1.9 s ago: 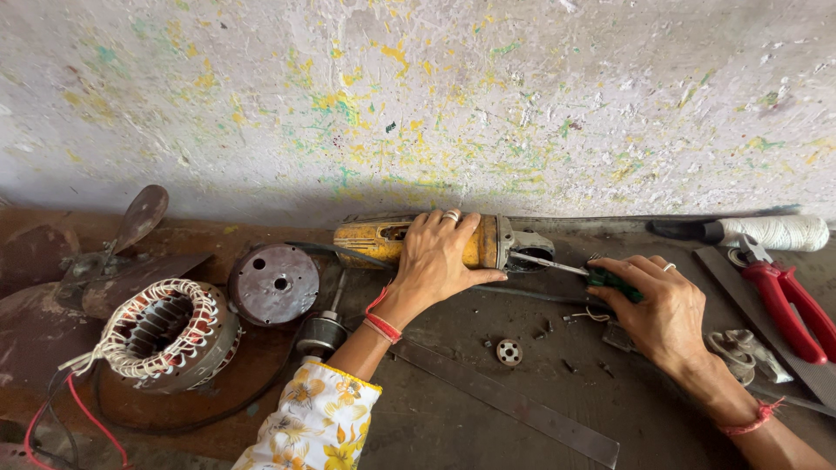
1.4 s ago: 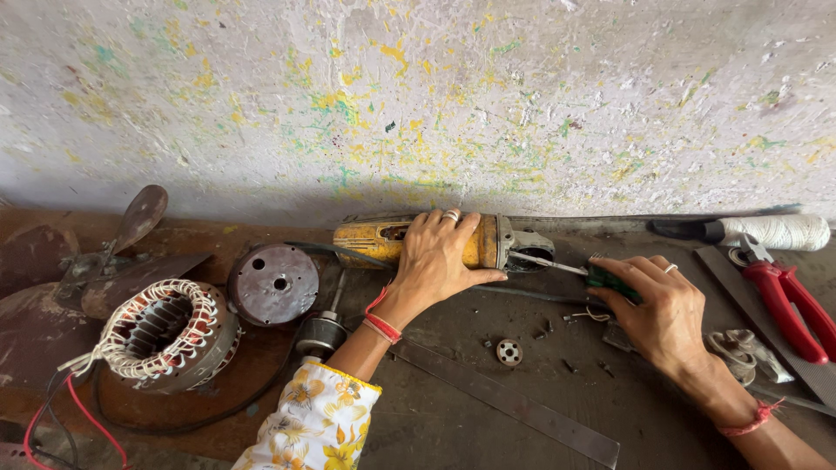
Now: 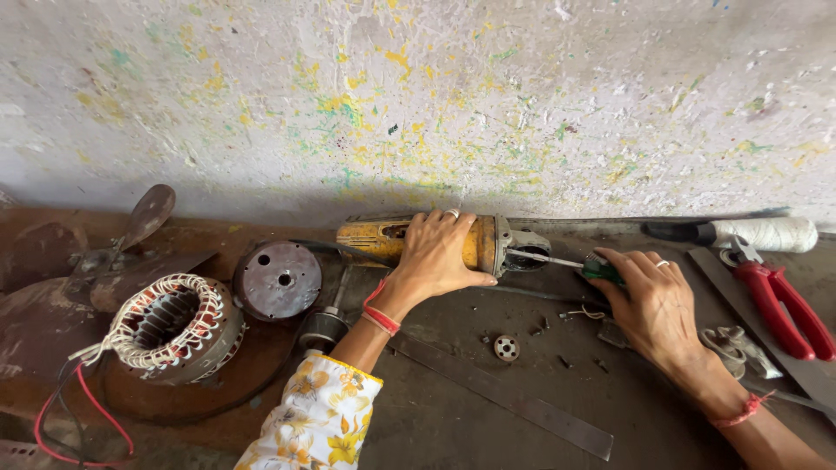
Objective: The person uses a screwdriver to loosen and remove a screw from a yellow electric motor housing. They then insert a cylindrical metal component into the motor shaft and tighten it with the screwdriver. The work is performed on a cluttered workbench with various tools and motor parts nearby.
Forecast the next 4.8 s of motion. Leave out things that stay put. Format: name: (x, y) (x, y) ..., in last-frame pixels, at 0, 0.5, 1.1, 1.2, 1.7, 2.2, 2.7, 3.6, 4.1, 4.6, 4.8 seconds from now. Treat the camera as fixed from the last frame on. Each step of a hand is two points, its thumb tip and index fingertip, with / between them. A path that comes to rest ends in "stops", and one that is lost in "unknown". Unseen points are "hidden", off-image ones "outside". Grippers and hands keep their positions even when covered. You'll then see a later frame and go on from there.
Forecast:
green-handled screwdriver: (588, 266) (590, 272) (582, 275) (583, 275) (578, 289) (581, 299) (601, 280) (599, 274) (587, 289) stops
left hand: (487, 287)/(466, 218) (488, 283)/(474, 214) (494, 207)/(465, 244) (489, 210)/(467, 244) (478, 225)/(469, 236) (477, 228)/(471, 243) (485, 224)/(474, 240) (493, 280)/(478, 211) (501, 284)/(477, 216) stops
right hand: (594, 279)/(602, 250) (594, 285)/(605, 262) (582, 296)/(593, 262) (591, 292)/(594, 262) (602, 304)/(570, 278) (577, 313)/(568, 283) (603, 299)/(595, 270) (597, 288)/(600, 258) (579, 299)/(581, 270) stops

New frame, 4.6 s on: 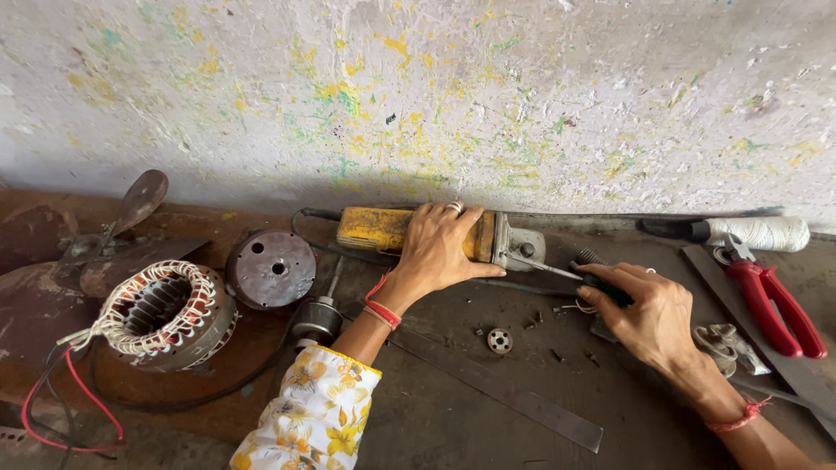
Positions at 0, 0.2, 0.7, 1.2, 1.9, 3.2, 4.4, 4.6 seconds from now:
green-handled screwdriver: (587, 279) (587, 279) (586, 278) (585, 277) (581, 290) (583, 287) (610, 263) (630, 227)
left hand: (500, 277)/(476, 208) (500, 277)/(476, 207) (501, 278)/(477, 207) (485, 278)/(473, 209) (495, 292)/(477, 215) (494, 294)/(476, 210) (493, 291)/(477, 213) (485, 284)/(481, 213)
right hand: (582, 291)/(584, 262) (579, 292)/(582, 262) (582, 295)/(585, 260) (589, 295)/(594, 263) (586, 297)/(576, 268) (587, 300)/(586, 264) (613, 278)/(618, 271) (630, 231)/(628, 229)

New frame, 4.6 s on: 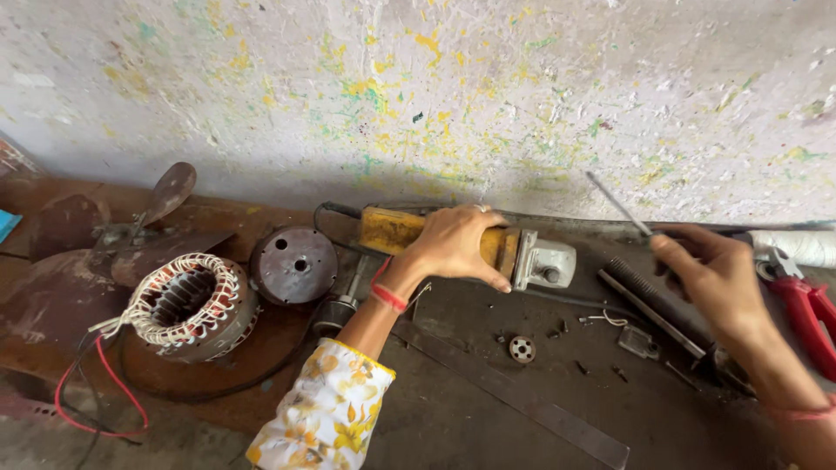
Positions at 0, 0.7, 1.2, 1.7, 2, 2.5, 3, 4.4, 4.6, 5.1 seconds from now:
green-handled screwdriver: (656, 239) (606, 269) (606, 274) (610, 274) (610, 274) (610, 276) (609, 276) (611, 274) (609, 276) (602, 282)
left hand: (503, 292)/(500, 220) (499, 287)/(494, 212) (514, 279)/(490, 217) (515, 280)/(489, 217) (515, 280)/(489, 218) (514, 279)/(490, 216) (514, 279)/(490, 217) (506, 293)/(491, 219) (517, 294)/(488, 215) (522, 280)/(492, 222)
right hand: (656, 242)/(653, 241) (604, 280)/(609, 252) (603, 286)/(607, 259) (606, 285)/(612, 257) (606, 286)/(612, 258) (606, 286)/(612, 259) (606, 289)/(613, 260) (610, 285)/(626, 264) (606, 287)/(618, 259) (608, 299)/(584, 265)

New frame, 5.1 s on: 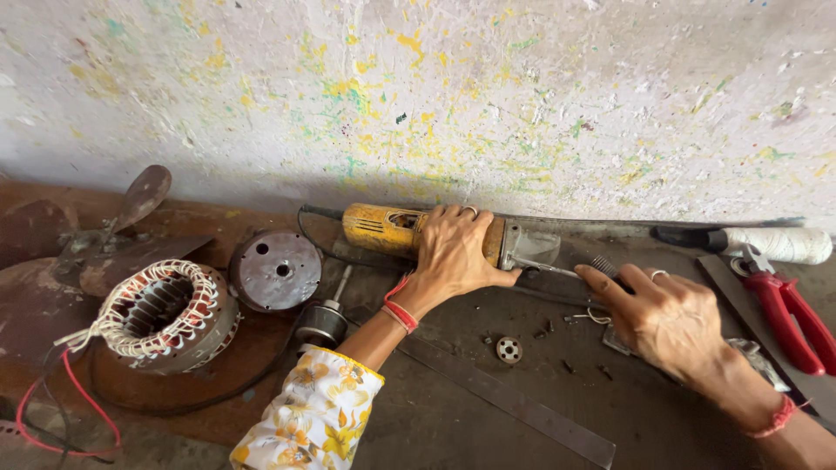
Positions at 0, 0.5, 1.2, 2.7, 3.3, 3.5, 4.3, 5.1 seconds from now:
green-handled screwdriver: (594, 279) (600, 280) (600, 278) (649, 279) (652, 265) stops
left hand: (516, 278)/(485, 220) (515, 274)/(484, 223) (518, 274)/(488, 213) (516, 289)/(490, 210) (507, 298)/(490, 210) (514, 291)/(487, 209) (514, 265)/(487, 206) (507, 279)/(489, 218)
right hand: (601, 296)/(576, 262) (596, 301)/(593, 267) (596, 296)/(600, 264) (650, 278)/(664, 273) (655, 267)/(662, 260) (650, 268)/(655, 262) (646, 267)/(658, 258) (648, 266)/(663, 259)

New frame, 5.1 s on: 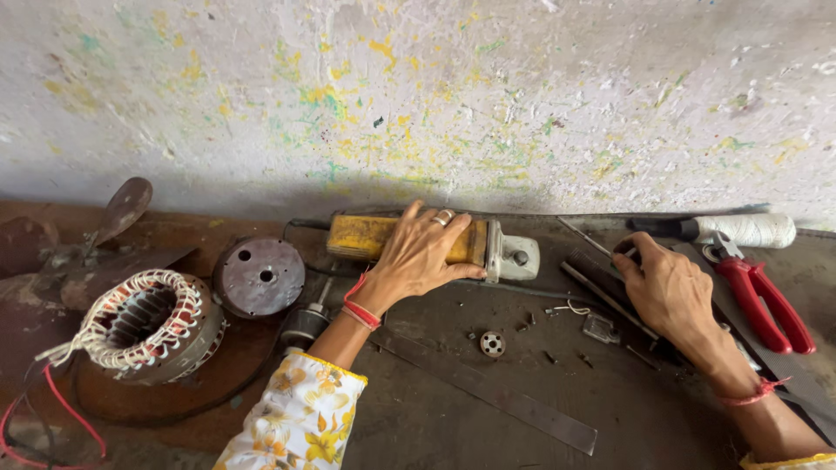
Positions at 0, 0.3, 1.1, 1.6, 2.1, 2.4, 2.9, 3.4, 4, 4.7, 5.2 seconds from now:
green-handled screwdriver: (619, 261) (610, 263) (612, 271) (619, 263) (632, 255) (659, 236) (650, 263) (617, 276) stops
metal gear and spindle assembly: (704, 344) (704, 344) (704, 344) (704, 344) (704, 344) (704, 344) (704, 344) (704, 344) (700, 344) (565, 290) (565, 276)
left hand: (483, 276)/(464, 217) (484, 260)/(464, 211) (476, 267)/(465, 198) (469, 278)/(459, 214) (477, 271)/(455, 204) (480, 265)/(465, 206) stops
right hand: (617, 258)/(632, 251) (616, 259)/(628, 251) (615, 261)/(628, 253) (617, 261)/(627, 254) (622, 259)/(632, 248) (662, 236)/(647, 235) (649, 264)/(650, 254) (702, 326)/(690, 298) (700, 350)/(693, 326) (583, 274)/(562, 275) (571, 294)/(578, 260)

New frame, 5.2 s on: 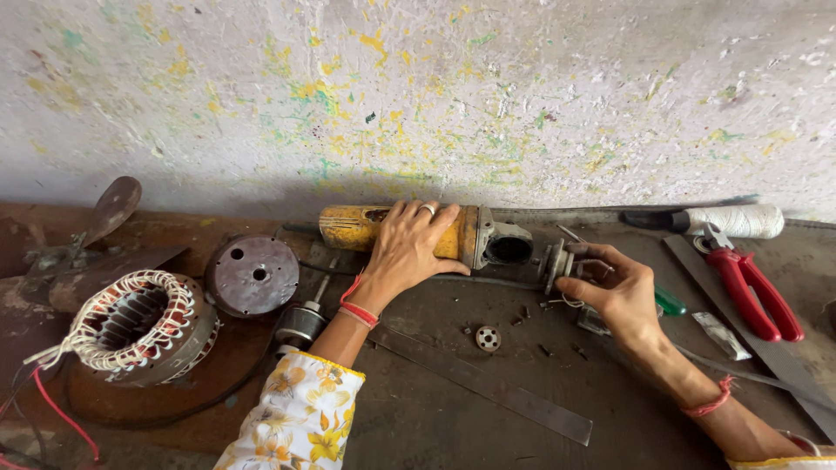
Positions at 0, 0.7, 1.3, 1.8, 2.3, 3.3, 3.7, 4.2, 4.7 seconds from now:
metal gear and spindle assembly: (559, 268) (561, 266) (575, 235) (514, 211) stops
left hand: (468, 274)/(454, 205) (474, 249)/(444, 209) (479, 254)/(456, 197) stops
right hand: (565, 286)/(571, 252) (563, 283)/(585, 240) (580, 249)/(600, 215) (519, 223)/(517, 167) (520, 228)/(517, 194) (515, 221)/(518, 196) (522, 214)/(526, 190) (519, 217)/(522, 191) (521, 232)/(507, 195)

